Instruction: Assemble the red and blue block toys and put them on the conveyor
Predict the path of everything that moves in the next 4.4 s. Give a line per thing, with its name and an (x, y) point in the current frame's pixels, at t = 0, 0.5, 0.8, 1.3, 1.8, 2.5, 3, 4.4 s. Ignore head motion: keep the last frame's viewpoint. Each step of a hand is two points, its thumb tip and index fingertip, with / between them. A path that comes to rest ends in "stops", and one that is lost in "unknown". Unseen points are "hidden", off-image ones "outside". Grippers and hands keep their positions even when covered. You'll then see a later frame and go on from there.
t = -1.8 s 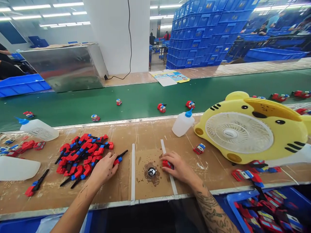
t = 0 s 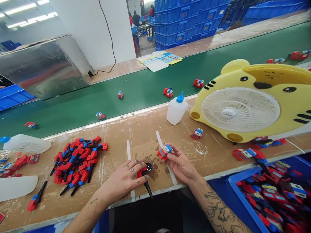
red and blue toy body: (164, 152) (166, 153) (162, 154) (141, 151) (101, 106) (97, 108) (156, 96) (156, 96)
red and blue toy body: (120, 95) (120, 95) (120, 95) (120, 95) (120, 95) (130, 91) (130, 125) (166, 147)
red and blue toy arm with black rod: (144, 177) (143, 171) (137, 156) (132, 146) (98, 101) (97, 106) (156, 92) (156, 92)
red and blue toy arm with black rod: hidden hidden hidden hidden (102, 147) (102, 147) (108, 145) (147, 177)
left hand: (138, 178)/(150, 177) (138, 174)/(148, 170) (143, 164)/(141, 151) (142, 152)/(140, 143) (114, 111)/(107, 105) (106, 115)/(103, 108) (109, 148)/(111, 147) (140, 178)/(151, 177)
right hand: (167, 155)/(166, 145) (172, 153)/(167, 148) (166, 157)/(162, 143) (143, 157)/(141, 145) (130, 109)/(131, 103) (133, 96)/(135, 94) (140, 117)/(135, 119) (170, 145)/(166, 141)

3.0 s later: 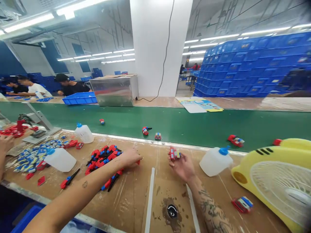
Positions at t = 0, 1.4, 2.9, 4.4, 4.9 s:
red and blue toy body: (174, 154) (209, 195) (164, 146) (187, 137) (187, 137)
red and blue toy body: (158, 136) (158, 136) (158, 136) (175, 178) (176, 180)
red and blue toy arm with black rod: (138, 161) (177, 218) (159, 141) (186, 134) (186, 134)
red and blue toy arm with black rod: hidden hidden hidden (131, 162) (150, 186)
left hand: (137, 165)/(139, 165) (166, 216)/(177, 222) (164, 150)/(160, 142) (136, 170)/(131, 163) (151, 190)/(150, 181)
right hand: (179, 150)/(172, 150) (208, 197)/(200, 189) (167, 155)/(168, 146) (191, 182)/(186, 172) (191, 184)/(187, 175)

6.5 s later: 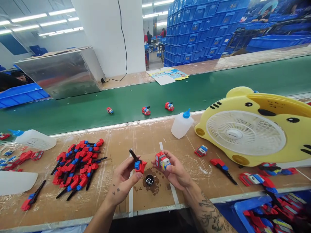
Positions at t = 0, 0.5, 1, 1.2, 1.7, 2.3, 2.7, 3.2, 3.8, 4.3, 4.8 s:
red and blue toy body: (163, 161) (157, 162) (149, 164) (139, 163) (136, 114) (145, 113) (150, 112) stops
red and blue toy body: (110, 111) (110, 111) (110, 111) (110, 111) (110, 111) (122, 105) (123, 113) (156, 162) (167, 168) (169, 169) (158, 168)
red and blue toy arm with black rod: (138, 164) (142, 168) (139, 159) (133, 154) (137, 111) (146, 110) (151, 110) stops
red and blue toy arm with black rod: hidden hidden hidden hidden hidden (99, 143) (100, 142) (126, 161) (144, 194) (147, 192) (143, 170)
left hand: (141, 172)/(140, 157) (145, 177)/(143, 162) (142, 166)/(142, 157) (148, 163)/(140, 153) (140, 117)/(139, 113) (121, 124)/(121, 119) (99, 146)/(101, 142) (123, 163)/(128, 158) (135, 191)/(147, 192) (139, 188)/(148, 190) (146, 178)/(144, 164)
right hand: (167, 169)/(161, 154) (162, 162)/(158, 154) (145, 170)/(152, 156) (144, 164)/(140, 157) (152, 148)/(154, 138) (125, 107)/(125, 104) (124, 115)/(125, 114) (165, 158)/(164, 153) (169, 173)/(167, 157) (168, 177)/(168, 161) (159, 177)/(158, 159)

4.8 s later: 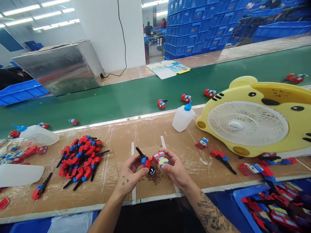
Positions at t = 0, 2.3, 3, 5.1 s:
red and blue toy body: (160, 159) (161, 99) stops
red and blue toy body: (74, 122) (207, 152) (186, 158) hidden
red and blue toy arm with black rod: (145, 161) (159, 97) stops
red and blue toy arm with black rod: (223, 159) (223, 159) (223, 159) (226, 165)
left hand: (149, 168)/(146, 155) (106, 166)/(110, 163) (117, 169)/(118, 166) unknown
right hand: (161, 167)/(160, 151) (203, 161)/(197, 150) (193, 155)/(182, 154) (228, 167)/(230, 158)

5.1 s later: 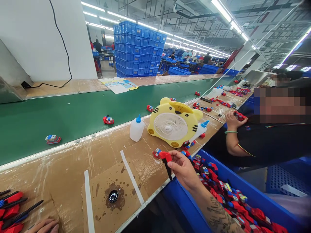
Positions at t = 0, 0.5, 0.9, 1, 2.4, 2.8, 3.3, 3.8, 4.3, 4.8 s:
red and blue toy body: (52, 139) (52, 139) (52, 139) (52, 139) (113, 174) (124, 176) (125, 174) (128, 174) (129, 174) (118, 176)
red and blue toy arm with black rod: (167, 161) (174, 162) hidden hidden hidden hidden hidden hidden hidden hidden
red and blue toy arm with black rod: hidden hidden hidden hidden (68, 205) (57, 223) (66, 206) (108, 214) (109, 211) (103, 184)
right hand: (168, 162)/(169, 155) (174, 164)/(171, 155) (180, 168)/(174, 166) (168, 167)/(163, 166) (123, 162)/(118, 159) (132, 173)/(122, 163) (131, 178)/(121, 166) (133, 180)/(126, 166) (133, 181)/(129, 167) (120, 183)/(120, 166)

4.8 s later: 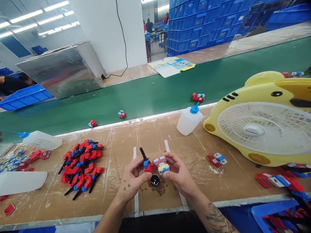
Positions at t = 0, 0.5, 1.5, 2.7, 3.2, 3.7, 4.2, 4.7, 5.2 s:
red and blue toy body: (161, 164) (130, 130) (173, 101) stops
red and blue toy body: (122, 115) (122, 115) (130, 117) (178, 164) (176, 166) (178, 165) (169, 170) (152, 161) (130, 120)
red and blue toy arm with black rod: (147, 164) (122, 125) (171, 99) stops
red and blue toy arm with black rod: hidden hidden hidden (127, 174) (140, 181) (152, 191) (146, 174) (143, 155) (126, 116)
left hand: (151, 172)/(148, 158) (139, 131)/(134, 127) (96, 137)/(100, 131) (128, 176)/(131, 164) (139, 186)/(144, 175) (146, 191)/(158, 193) (148, 181)/(151, 170) (152, 164)/(146, 150) (132, 124)/(123, 111)
right hand: (163, 174)/(164, 156) (137, 143)/(136, 131) (133, 116)/(128, 113) (183, 155)/(180, 156) (178, 169)/(173, 156) (178, 170)/(175, 156) (167, 181)/(167, 159) (151, 166)/(149, 152) (131, 124)/(129, 111)

